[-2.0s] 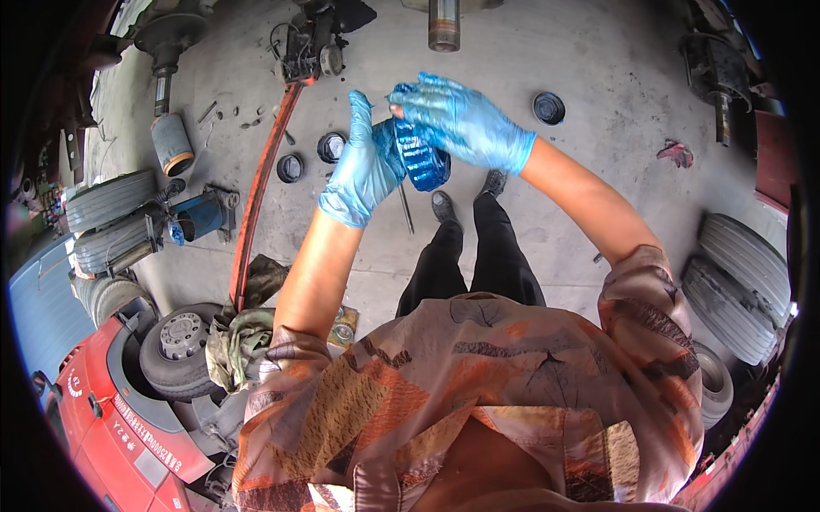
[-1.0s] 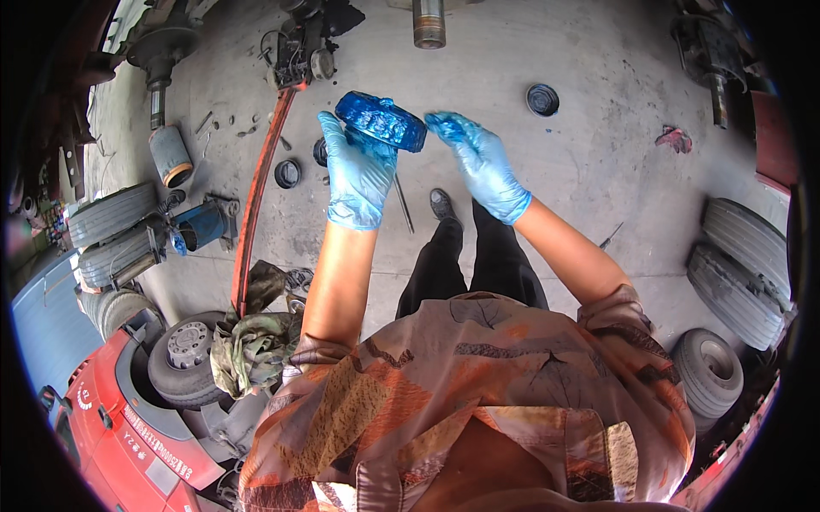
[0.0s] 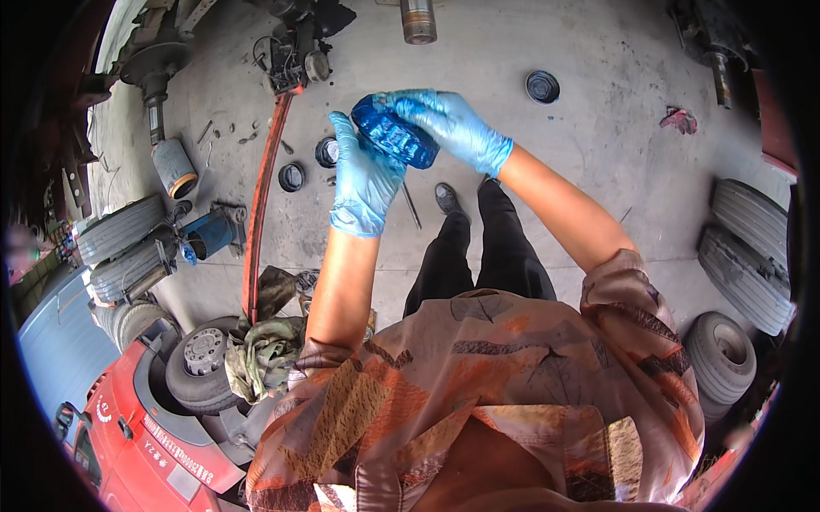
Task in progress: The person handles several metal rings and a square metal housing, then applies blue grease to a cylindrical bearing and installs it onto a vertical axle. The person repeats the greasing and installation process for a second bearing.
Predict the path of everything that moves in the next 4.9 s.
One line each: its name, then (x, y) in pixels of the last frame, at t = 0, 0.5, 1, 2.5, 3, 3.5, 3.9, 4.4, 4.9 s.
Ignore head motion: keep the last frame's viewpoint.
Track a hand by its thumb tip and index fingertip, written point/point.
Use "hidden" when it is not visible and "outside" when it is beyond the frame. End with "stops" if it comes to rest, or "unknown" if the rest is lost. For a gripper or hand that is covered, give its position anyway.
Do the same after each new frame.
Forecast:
large blue-greased roller bearing: (395, 131) (390, 125) (404, 128) (430, 130) (414, 105) (445, 92) (440, 108) (413, 179) (390, 160)
left hand: (332, 115)/(384, 103) (326, 106)/(390, 103) (328, 105)/(391, 101) (361, 101)/(423, 108) (349, 104)/(396, 90) (384, 96)/(425, 74) (394, 112)/(420, 93) (378, 158)/(404, 149) (345, 151)/(371, 143)
right hand: (401, 110)/(383, 100) (409, 161)/(380, 143) (418, 88)/(409, 100) (417, 76)/(415, 90) (474, 108)/(457, 119) (479, 116)/(484, 84) (463, 124)/(473, 78) (401, 154)/(389, 142) (419, 137)/(414, 144)

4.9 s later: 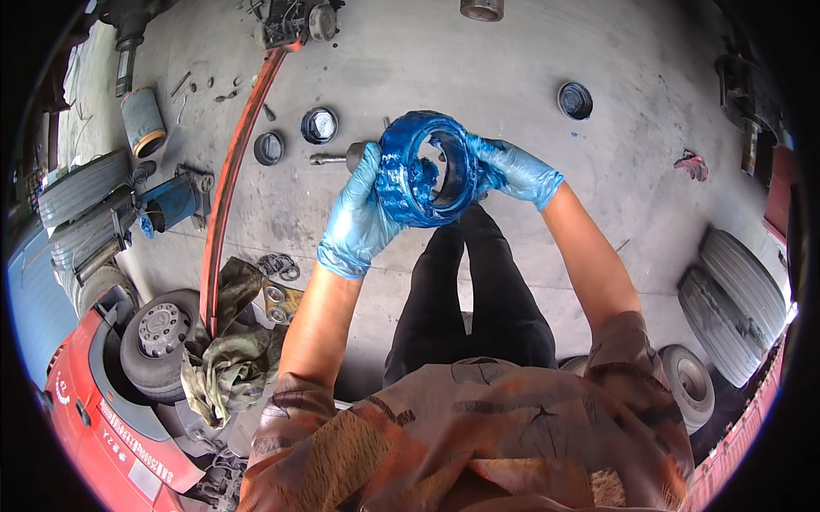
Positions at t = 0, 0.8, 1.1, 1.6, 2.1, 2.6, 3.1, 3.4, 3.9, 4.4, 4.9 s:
large blue-greased roller bearing: (427, 169) (481, 68) (481, 37) (480, 13) outside outside outside outside outside outside outside
left hand: (368, 147)/(408, 141) (449, 75)/(446, 50) (452, 40)/(450, 18) (445, 17)/outside outside outside outside outside outside outside outside
right hand: (469, 143)/(452, 147) (506, 90)/(510, 72) (504, 57)/(513, 39) (506, 32)/(515, 10) (508, 9)/outside outside outside outside outside outside outside

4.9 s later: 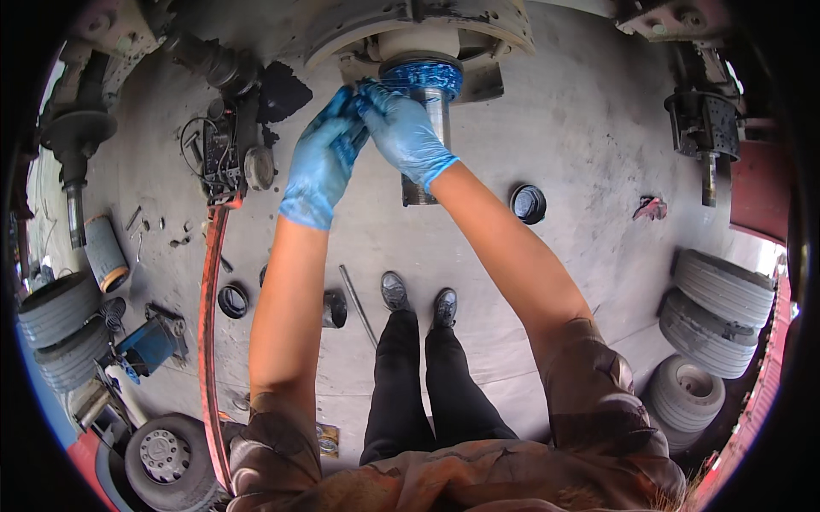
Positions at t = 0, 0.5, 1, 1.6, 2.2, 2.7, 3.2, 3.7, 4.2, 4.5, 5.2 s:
smaller tapered roller bearing: hidden (296, 441) (296, 441) (296, 441) (296, 441) (296, 441) (296, 441) (296, 441) (301, 436) (301, 443) (285, 478)
left hand: (346, 119)/(352, 96) (334, 339)/(338, 321) (388, 391)/(389, 375) (385, 456)/(382, 441) (364, 503)/(359, 493) (334, 492)/(331, 485) (310, 470)/(312, 468) (304, 444)/(304, 446) (306, 429)/(305, 431) (297, 440)/(299, 438) (279, 484)/(279, 475)
right hand: (368, 107)/(366, 92) (439, 99)/(443, 67) (358, 248)/(358, 235) (410, 401)/(411, 398) (362, 509)/(365, 507) outside (295, 500)/(299, 500) (279, 477)/(282, 476) (272, 464)/(277, 464) (276, 463)/(281, 463) (248, 484)/(251, 485)

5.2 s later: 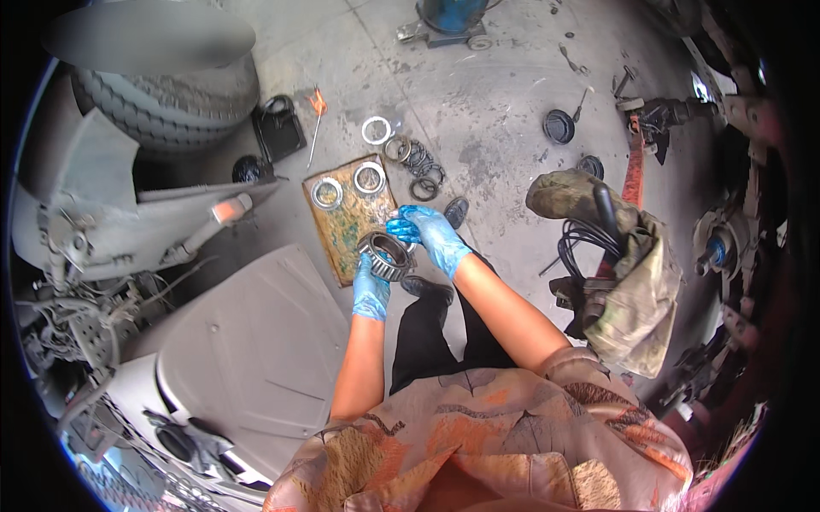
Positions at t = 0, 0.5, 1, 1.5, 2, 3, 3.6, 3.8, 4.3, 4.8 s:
smaller tapered roller bearing: (386, 256) (355, 177) (426, 6) outside outside stops
left hand: (362, 251)/(374, 243) (330, 161)/(349, 154) outside outside outside outside (292, 73)/(285, 78) (285, 61)/(281, 68) outside outside
right hand: (405, 208)/(392, 212) (429, 80)/(413, 77) (574, 49)/(561, 36) (538, 81)/(527, 74) (509, 84)/(499, 79) outside (477, 15)/(473, 15) (476, 13)/(471, 12) (512, 7)/(505, 8) (362, 96)/(356, 90)

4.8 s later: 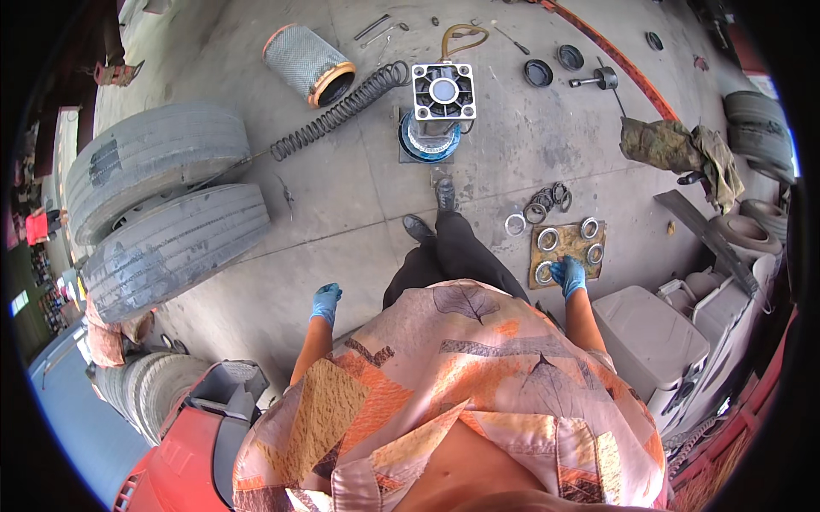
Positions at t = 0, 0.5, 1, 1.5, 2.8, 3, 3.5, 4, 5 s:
left hand: (338, 284)/(338, 285) (344, 271)/(345, 272) (350, 280)/(351, 281) (350, 277)/(351, 279) (344, 147)/(346, 141) (328, 156)/(329, 149) (333, 150)/(333, 143) (361, 136)/(361, 131) (408, 168)/(422, 149)
right hand: (564, 253)/(559, 256) (556, 250)/(548, 253) (553, 241)/(546, 244) (548, 232)/(543, 236) (461, 137)/(454, 124) (442, 124)/(436, 113) (448, 132)/(443, 125) (451, 142)/(446, 131) (439, 159)/(438, 152)

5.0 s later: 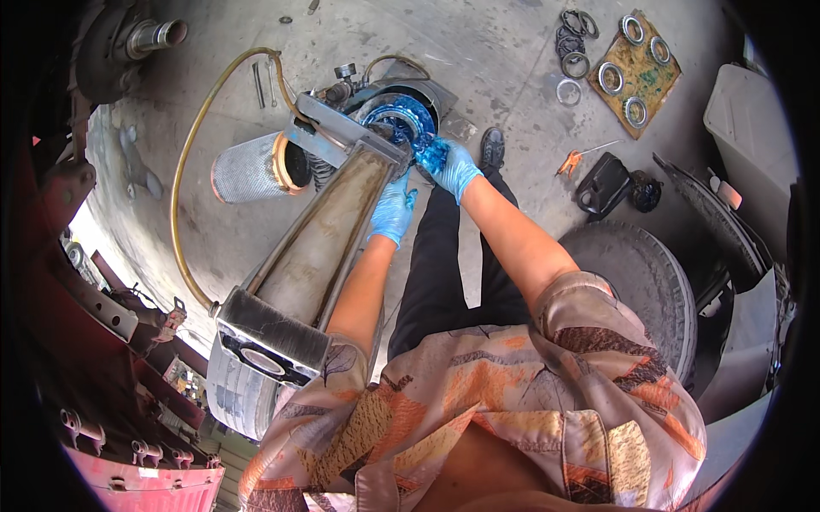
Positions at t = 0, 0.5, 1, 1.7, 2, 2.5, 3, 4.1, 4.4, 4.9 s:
smaller tapered roller bearing: (398, 127) (398, 129) (388, 184) (356, 237) (343, 268) (357, 304) (481, 197) (676, 16) hidden hidden
left hand: (415, 190)/(406, 161) (408, 152)/(401, 140) (393, 178)/(383, 169) (312, 228)/(332, 212) (301, 269)/(325, 249) (343, 279)/(350, 282) (473, 167)/(465, 171) unknown
right hand: (435, 139)/(425, 135) (463, 134)/(452, 132) (477, 158)/(465, 157) (465, 163)/(452, 171) (525, 162)/(511, 172) (673, 156)/(662, 158) (713, 134)/(705, 133) (703, 56)/(692, 40) (715, 36)/(707, 29) unknown

